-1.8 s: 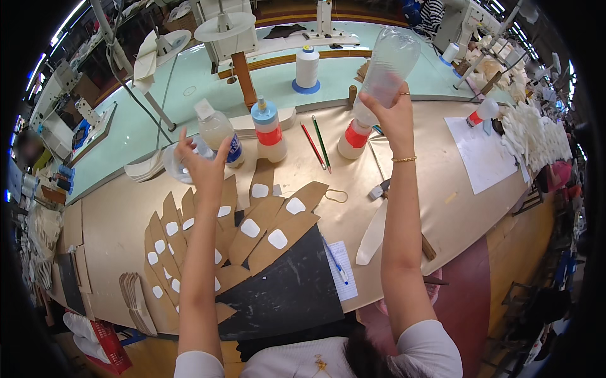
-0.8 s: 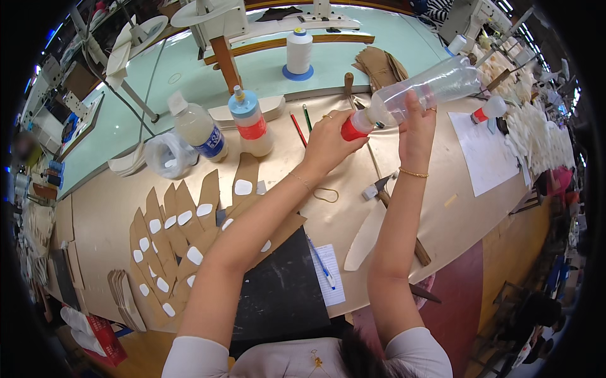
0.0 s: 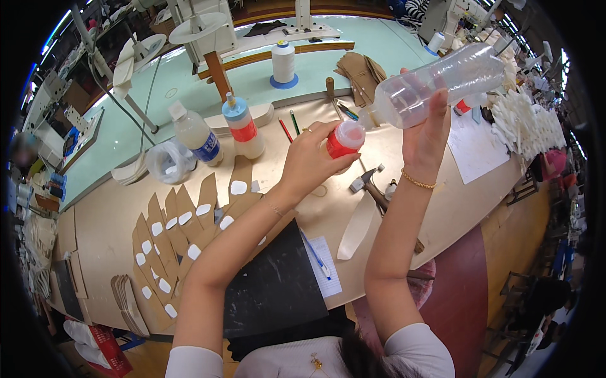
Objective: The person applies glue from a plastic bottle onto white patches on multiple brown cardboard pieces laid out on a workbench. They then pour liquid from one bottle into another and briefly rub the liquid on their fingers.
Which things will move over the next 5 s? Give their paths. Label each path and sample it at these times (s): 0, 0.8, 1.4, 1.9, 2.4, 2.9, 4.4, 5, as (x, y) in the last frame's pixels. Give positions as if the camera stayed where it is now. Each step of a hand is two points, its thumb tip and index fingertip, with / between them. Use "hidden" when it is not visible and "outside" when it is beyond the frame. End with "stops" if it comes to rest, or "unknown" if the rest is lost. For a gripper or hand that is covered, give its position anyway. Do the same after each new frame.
large clear plastic bottle: (437, 86) (444, 69) (444, 67) (444, 56) (449, 55) (451, 84) (446, 78) (414, 118)
squeeze bottle with red band: (343, 143) (345, 155) (338, 162) (339, 166) (336, 171) (339, 174) (336, 188) (335, 186)
left hand: (352, 157)/(343, 127) (357, 174)/(346, 133) (355, 182)/(341, 138) (353, 185)/(340, 145) (356, 192)/(338, 148) (358, 196)/(340, 147) (349, 208)/(339, 163) (349, 207)/(336, 164)
right hand: (449, 94)/(430, 68) (455, 80)/(436, 50) (454, 85)/(438, 47) (429, 96)/(424, 28) (435, 99)/(428, 23) (456, 125)/(440, 53) (459, 123)/(433, 55) (453, 120)/(410, 92)

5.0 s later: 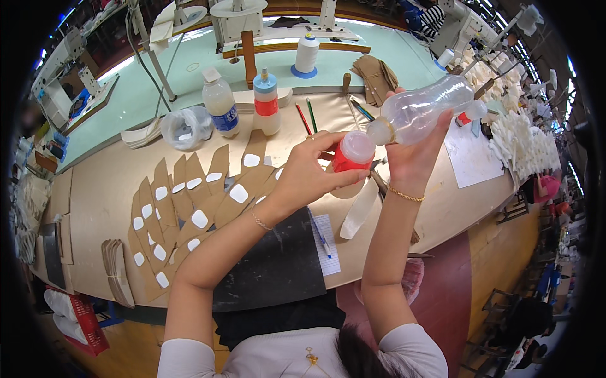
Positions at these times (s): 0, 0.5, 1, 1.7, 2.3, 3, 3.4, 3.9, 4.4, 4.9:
large clear plastic bottle: (423, 110) (400, 121) (387, 131) (371, 117) (363, 118) (359, 118) (354, 120) (339, 98) (331, 131) (331, 131)
squeeze bottle with red band: (351, 159) (347, 155) (330, 140) (281, 230) (280, 248) stops
left hand: (364, 176)/(354, 140) (360, 172)/(348, 133) (341, 156)/(328, 120) (290, 246)/(281, 208) (288, 264)/(279, 230) (290, 274)/(274, 228) (289, 276)/(268, 227) (289, 271)/(270, 220) (288, 271)/(274, 222) (298, 264)/(287, 230)
right hand: (456, 111)/(421, 91) (432, 125)/(395, 105) (418, 125)/(382, 115) (391, 123)/(361, 107) (367, 129)/(351, 111) (364, 133)/(347, 115) (365, 139)/(340, 122) (350, 126)/(332, 116) (365, 120)/(362, 122) (370, 162)/(373, 161)

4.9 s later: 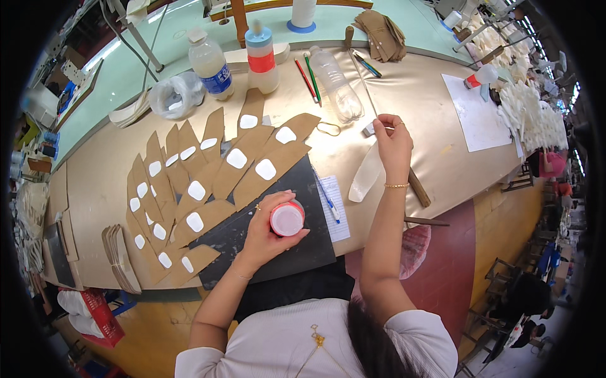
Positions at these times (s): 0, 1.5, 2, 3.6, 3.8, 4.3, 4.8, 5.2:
squeeze bottle with red band: (287, 218) (296, 264) (285, 285) (297, 273) (297, 220) (283, 299) (306, 300) (303, 267)
white nozzle cap with tether: hidden (307, 239) (297, 250) (309, 249) (309, 207) (299, 259) (323, 294) (318, 250)
left hand: (304, 232)/(291, 196) (306, 280)/(318, 239) (278, 298)/(315, 263) (313, 286)/(322, 242) (320, 234)/(298, 202) (265, 308)/(321, 290) (300, 307)/(340, 278) (328, 273)/(327, 217)
right hand: (378, 120)/(381, 119) (321, 265)/(292, 224) (304, 282)/(283, 242) (320, 280)/(290, 230) (302, 229)/(307, 193) (329, 310)/(291, 237) (352, 315)/(296, 288) (329, 276)/(298, 229)

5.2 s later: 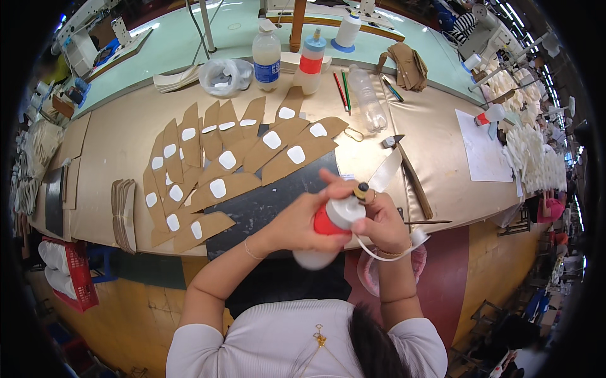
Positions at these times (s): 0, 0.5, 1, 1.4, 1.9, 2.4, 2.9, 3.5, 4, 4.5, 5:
large clear plastic bottle: (366, 98) (366, 98) (366, 98) (366, 98) (366, 98) (366, 98) (360, 89) (378, 98) (375, 97) (368, 91) (388, 53)
squeeze bottle with red band: (327, 230) (332, 232) (327, 246) (330, 193) (360, 185) (423, 119) stops
white nozzle cap with tether: (347, 208) (348, 200) (352, 233) (346, 184) (372, 176) (439, 109) (434, 106) stops
left hand: (347, 241)/(352, 193) (346, 239)/(358, 215) (336, 267)/(367, 223) (348, 214)/(338, 176) (374, 202)/(358, 163) (365, 190)/(363, 157) (361, 191)/(361, 161) (359, 185)/(357, 157) (357, 186)/(355, 159) (354, 183)/(351, 156) (354, 183)/(352, 155)
right hand: (356, 228)/(330, 193) (365, 214)/(332, 185) (358, 264)/(329, 222) (335, 203)/(339, 172) (351, 190)/(366, 159) (432, 99)/(444, 102) (357, 108)/(379, 83) (394, 97)/(378, 95) (391, 103)/(369, 96) (386, 95)/(364, 88) (391, 67)/(410, 51)

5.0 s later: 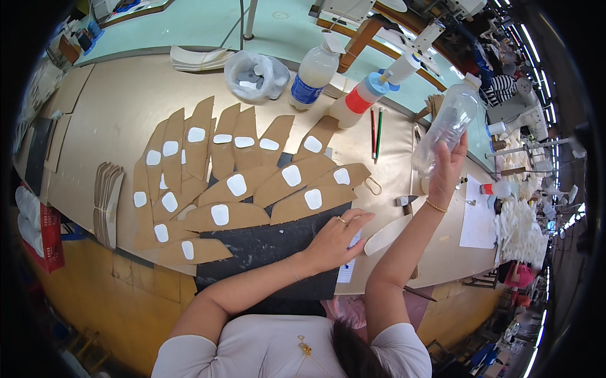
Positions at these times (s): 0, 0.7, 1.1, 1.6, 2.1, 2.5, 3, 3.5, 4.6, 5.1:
large clear plastic bottle: (447, 128) (350, 207) (281, 248) (275, 273) (262, 282) (271, 281) (285, 289) (295, 279) (299, 293) (298, 298)
left hand: (362, 241)/(370, 215) (357, 238)/(344, 192) (293, 260)/(288, 220) (287, 293)/(286, 249) (262, 296)/(267, 249) (268, 297)/(277, 258) (281, 303)/(291, 264) (303, 292)/(287, 244) (309, 306)/(298, 250) (300, 315)/(299, 257)
right hand: (442, 140)/(462, 125) (328, 233)/(369, 209) (341, 261)/(353, 246) (345, 258)/(352, 248) (388, 246)/(396, 235) (402, 242)/(415, 235) (374, 246)/(378, 236) (330, 290)/(351, 274) (340, 291)/(353, 265) (387, 303)/(400, 271)

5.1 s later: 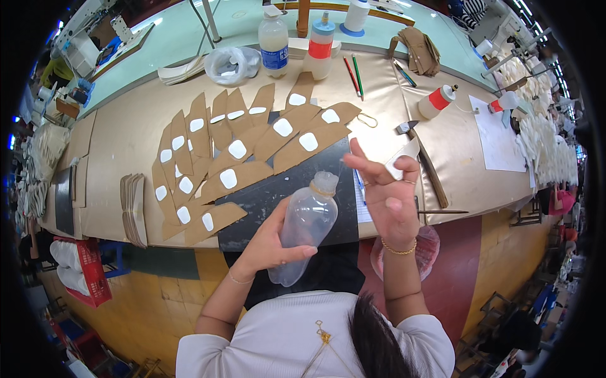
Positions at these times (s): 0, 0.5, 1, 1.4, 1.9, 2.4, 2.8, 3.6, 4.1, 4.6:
large clear plastic bottle: (305, 229) (303, 235) (296, 231) (300, 230) (294, 229) (289, 233) (279, 239) (272, 234) (274, 235) (270, 248)
left hand: (314, 251)/(304, 195) (303, 261)/(311, 210) (294, 259)/(306, 205) (287, 255)/(305, 194) (267, 232)/(313, 205) (260, 221)/(316, 209) (258, 217)/(312, 219) (238, 218)/(307, 217) (242, 218)/(302, 211) (251, 222)/(307, 232)
right hand: (391, 201)/(395, 166) (381, 203)/(373, 167) (389, 205)/(387, 162) (364, 222)/(370, 171) (339, 220)/(367, 192) (335, 205)/(345, 182) (374, 184)/(367, 143) (360, 219)/(356, 184) (377, 213)/(389, 172) (366, 205)/(351, 159)

